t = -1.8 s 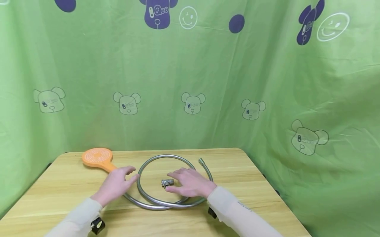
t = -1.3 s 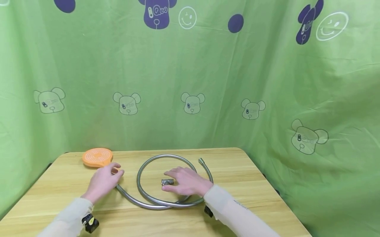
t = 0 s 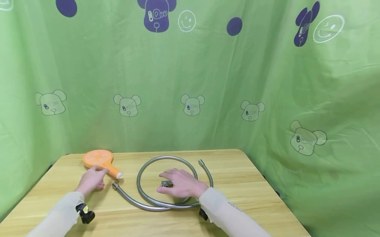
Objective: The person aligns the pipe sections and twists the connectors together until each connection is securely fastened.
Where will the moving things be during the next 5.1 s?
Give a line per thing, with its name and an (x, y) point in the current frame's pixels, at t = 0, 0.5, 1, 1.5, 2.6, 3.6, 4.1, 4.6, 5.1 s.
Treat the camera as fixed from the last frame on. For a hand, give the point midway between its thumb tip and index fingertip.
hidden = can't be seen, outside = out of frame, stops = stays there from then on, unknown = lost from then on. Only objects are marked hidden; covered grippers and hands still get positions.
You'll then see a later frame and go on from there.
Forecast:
left hand: (115, 168) (114, 166) (116, 164) (119, 163) (122, 163) stops
right hand: (168, 180) (167, 182) (163, 186) (158, 187) (151, 189) (140, 192) (135, 192) (132, 194) (132, 197)

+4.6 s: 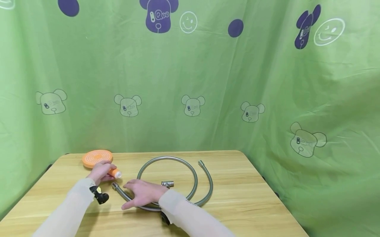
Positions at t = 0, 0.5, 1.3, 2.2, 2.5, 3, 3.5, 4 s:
orange shower head: (100, 160) (100, 160) (99, 160) (97, 160) (94, 158) (90, 157) (87, 156) (86, 155)
left hand: (124, 164) (124, 163) (123, 163) (121, 162) (119, 161) (117, 160) stops

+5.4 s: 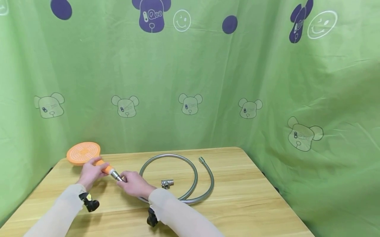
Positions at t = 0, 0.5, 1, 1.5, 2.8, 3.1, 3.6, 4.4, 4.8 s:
orange shower head: (87, 155) (85, 154) (85, 153) (83, 153) (82, 150) stops
right hand: (128, 181) (128, 181) (126, 177) (126, 175) (124, 173) (125, 174) stops

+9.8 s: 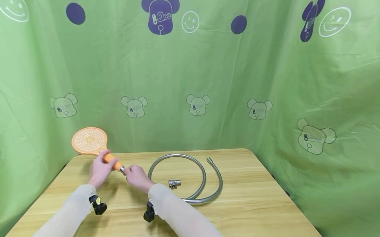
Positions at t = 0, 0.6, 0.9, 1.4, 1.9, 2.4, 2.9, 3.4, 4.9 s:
right hand: (134, 171) (134, 170) (133, 170) (134, 170) (134, 171) (134, 172) (133, 171) (134, 172) (155, 166)

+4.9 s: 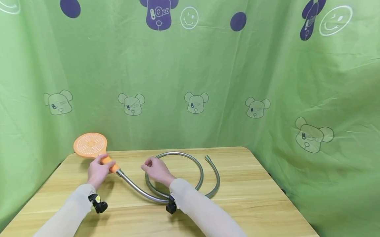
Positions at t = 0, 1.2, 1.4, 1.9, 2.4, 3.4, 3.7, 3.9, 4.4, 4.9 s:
orange shower head: (93, 148) (96, 155) (96, 156) (96, 159) stops
left hand: (122, 158) (122, 162) (123, 163) (123, 165) (124, 166) (123, 167) (122, 162) (128, 159) (145, 155) (156, 158)
right hand: (153, 165) (164, 163) (166, 163) (168, 164) (170, 164) (174, 163) (175, 162) (177, 161) (184, 158) (192, 157)

